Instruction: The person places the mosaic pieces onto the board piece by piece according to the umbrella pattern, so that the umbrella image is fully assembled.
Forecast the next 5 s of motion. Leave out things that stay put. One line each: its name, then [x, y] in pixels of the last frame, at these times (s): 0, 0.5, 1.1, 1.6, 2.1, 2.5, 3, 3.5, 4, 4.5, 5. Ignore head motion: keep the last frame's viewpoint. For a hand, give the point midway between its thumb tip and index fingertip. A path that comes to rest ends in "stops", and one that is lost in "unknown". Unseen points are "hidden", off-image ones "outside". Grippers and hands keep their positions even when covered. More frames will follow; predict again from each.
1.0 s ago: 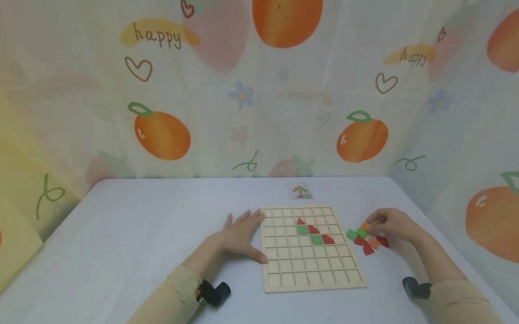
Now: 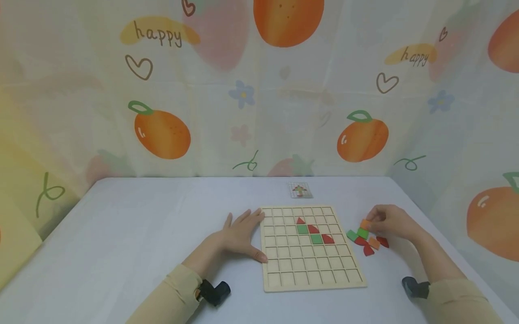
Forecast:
orange square tile: [366, 224] [349, 215] [323, 221] [309, 231] [305, 238] stops
right hand: [360, 225] [344, 213] [318, 218] [302, 229] [301, 234] [301, 235] [301, 236] [302, 231] [321, 217] [338, 220] [344, 228]

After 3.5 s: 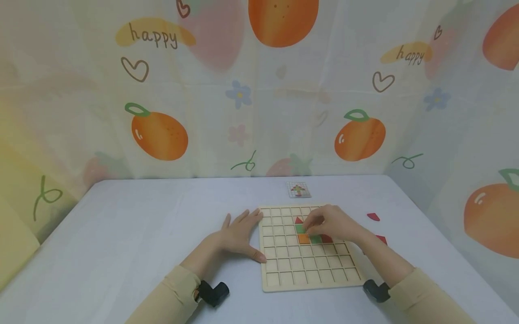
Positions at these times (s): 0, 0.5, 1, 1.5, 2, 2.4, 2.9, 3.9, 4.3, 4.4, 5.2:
green square tile: [350, 234] [350, 234] [350, 234] [350, 234] [350, 234] [351, 234] [350, 234] [340, 225] [322, 225] [316, 224] [293, 237]
right hand: [300, 231] [319, 216] [336, 219] [342, 227] [342, 232] [342, 234] [342, 235] [332, 223] [314, 222] [309, 221] [287, 231]

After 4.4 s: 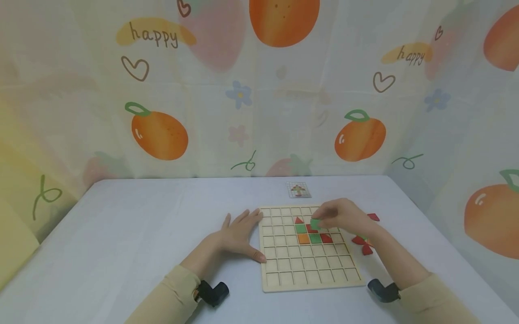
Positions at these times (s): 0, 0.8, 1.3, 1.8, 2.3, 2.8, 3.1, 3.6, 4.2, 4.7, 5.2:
green square tile: [316, 224] [293, 238] stops
right hand: [309, 221] [287, 231] [286, 234] [286, 235] [286, 232] [305, 218] [325, 208] [360, 206] [363, 213] [366, 214] [365, 217]

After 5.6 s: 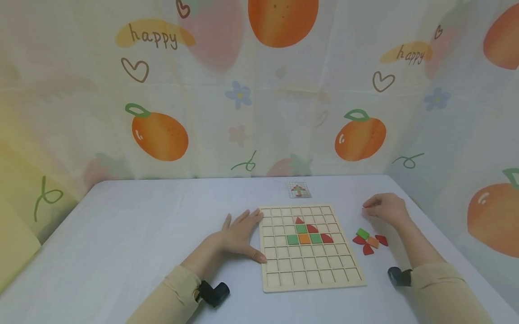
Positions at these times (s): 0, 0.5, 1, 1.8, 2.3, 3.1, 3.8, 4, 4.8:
red quarter-circle tile: [366, 209] [342, 202] [308, 214] [290, 228] stops
right hand: [358, 210] [333, 198] [301, 208] [285, 224] [286, 226] [287, 222] [319, 214] [333, 214] [375, 233]

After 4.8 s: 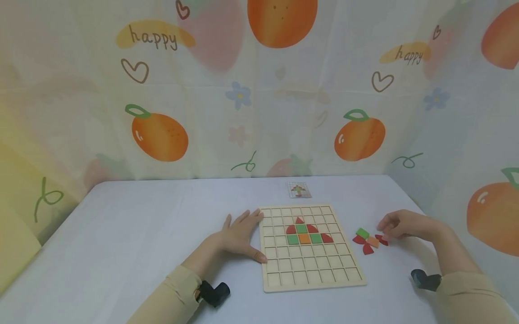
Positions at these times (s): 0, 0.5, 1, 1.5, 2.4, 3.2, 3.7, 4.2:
red quarter-circle tile: [382, 239] [381, 238] [381, 238] [381, 229] [334, 217] [290, 231] [282, 239] [281, 241]
right hand: [375, 233] [375, 238] [376, 239] [373, 232] [327, 213] [285, 228] [277, 234] [276, 237]

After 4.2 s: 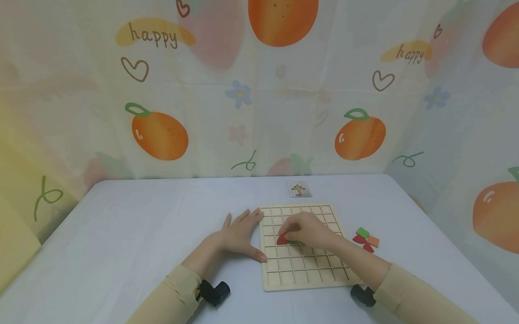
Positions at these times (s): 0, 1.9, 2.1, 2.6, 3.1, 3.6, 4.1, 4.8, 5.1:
lime green square tile: [362, 232] [362, 232] [362, 232] [362, 232] [362, 233] [360, 232] [361, 230] [350, 221] [336, 223]
right hand: [276, 236] [329, 208] [337, 211] [351, 221] [355, 230] [356, 233] [357, 232] [344, 217] [331, 219]

